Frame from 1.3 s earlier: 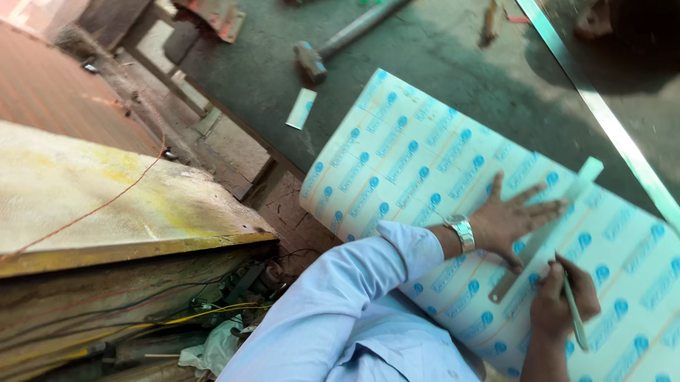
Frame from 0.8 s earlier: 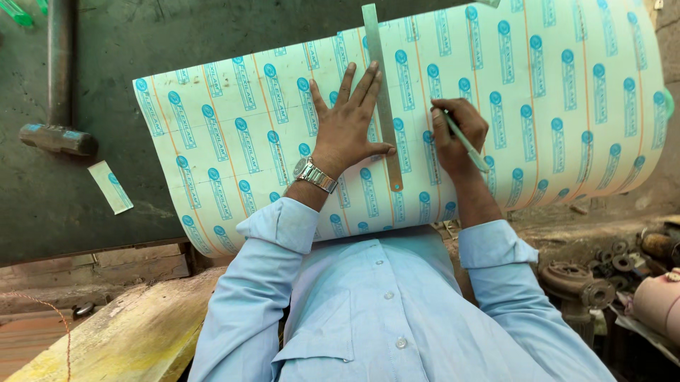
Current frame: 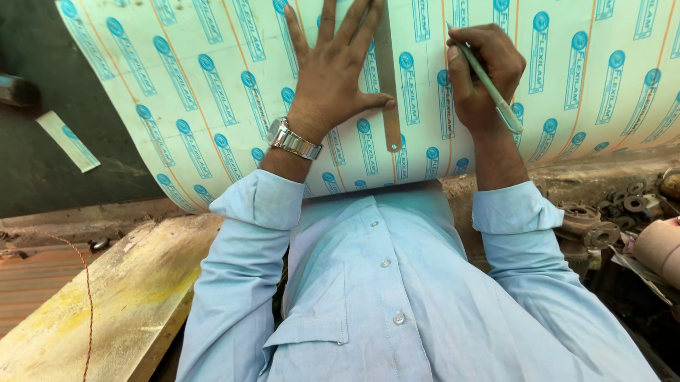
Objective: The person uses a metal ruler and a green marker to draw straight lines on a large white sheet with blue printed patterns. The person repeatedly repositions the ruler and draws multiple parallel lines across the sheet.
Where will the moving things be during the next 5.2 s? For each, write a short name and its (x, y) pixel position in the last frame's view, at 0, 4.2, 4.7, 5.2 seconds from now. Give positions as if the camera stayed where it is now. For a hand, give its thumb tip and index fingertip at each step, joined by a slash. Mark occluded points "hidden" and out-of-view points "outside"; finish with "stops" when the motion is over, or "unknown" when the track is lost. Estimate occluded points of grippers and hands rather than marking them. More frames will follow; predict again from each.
green marker pen: (487, 82) (434, 148) stops
short metal ruler: (385, 48) hidden hidden (392, 78)
right hand: (455, 48)/(453, 39) (409, 112)/(416, 110) stops

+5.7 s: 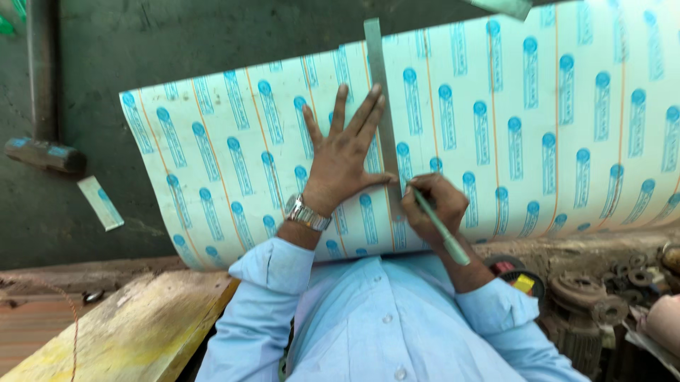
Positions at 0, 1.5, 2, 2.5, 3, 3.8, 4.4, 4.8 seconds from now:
green marker pen: (439, 224) (428, 217) (429, 216) (427, 217) (427, 217) (426, 197) (416, 105) (411, 87)
right hand: (410, 181)/(415, 179) (405, 183)/(410, 182) (406, 183)/(411, 182) (405, 183)/(412, 182) (406, 183)/(411, 181) (403, 165)/(409, 163) (392, 78)/(398, 75) (389, 58)/(396, 55)

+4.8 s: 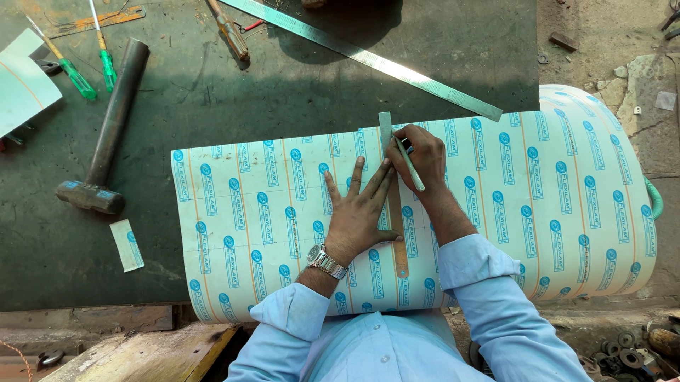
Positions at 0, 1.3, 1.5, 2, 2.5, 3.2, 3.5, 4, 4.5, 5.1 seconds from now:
green marker pen: (409, 163) (440, 217) (440, 236) (446, 242) (434, 192) (424, 146) (512, 380) hidden hidden (434, 316)
short metal ruler: (393, 194) (394, 186) (393, 191) (392, 190) (393, 191) (391, 192) (390, 189) (388, 184) (381, 194) (377, 175)
left hand: (398, 246)/(390, 172) (399, 244)/(392, 172) (400, 247)/(390, 173) (400, 247)/(390, 173) (397, 246)/(390, 174) (397, 246)/(388, 171) (400, 242)/(387, 167) (397, 239)/(385, 163) (390, 233)/(381, 160) (385, 229)/(374, 155)
right hand: (392, 141)/(397, 140) (410, 208)/(413, 207) (411, 225)/(413, 225) (414, 233)/(415, 233) (407, 184)/(409, 184) (400, 129)/(401, 123) outside outside outside (378, 320)/(390, 311)

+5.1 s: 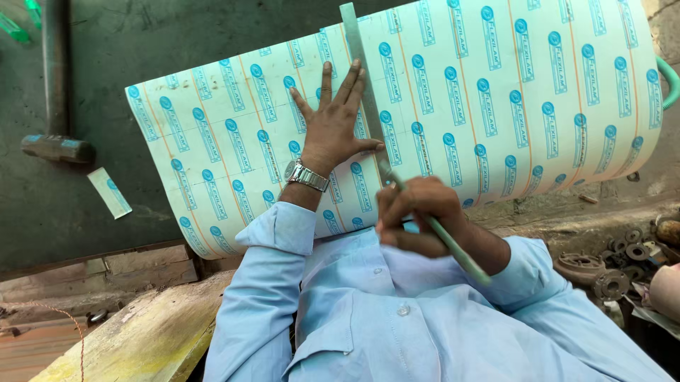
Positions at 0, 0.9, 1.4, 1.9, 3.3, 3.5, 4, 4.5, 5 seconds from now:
green marker pen: (438, 228) (434, 162) (432, 178) (408, 179) (412, 185) (463, 170) (407, 180) stops
right hand: (378, 240)/(390, 230) (407, 140)/(414, 146) (410, 143)/(404, 137) (386, 154)/(392, 152) (389, 155)/(395, 155) (438, 138)/(441, 136) (385, 155)/(391, 152) stops

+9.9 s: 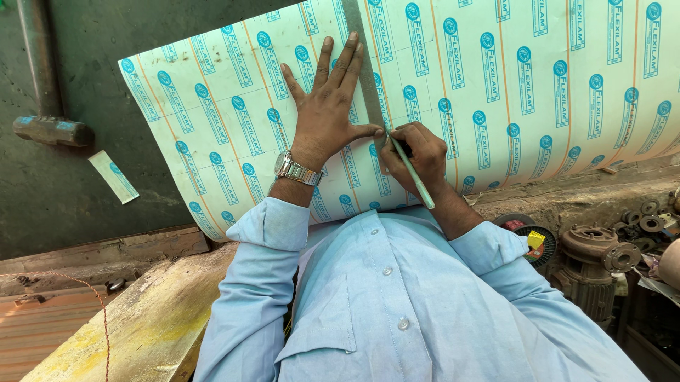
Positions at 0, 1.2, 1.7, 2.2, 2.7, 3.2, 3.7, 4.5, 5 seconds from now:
green marker pen: (410, 170) (410, 171) (407, 172) (400, 130) (390, 37) (393, 13) (397, 17) (415, 69) (414, 71)
right hand: (389, 136)/(395, 137) (388, 139)/(396, 139) (383, 138)/(392, 138) (378, 102)/(381, 99) (358, 17)/(361, 8) outside (363, 5)/(367, 5) (387, 102)/(397, 102) (387, 105)/(396, 105)

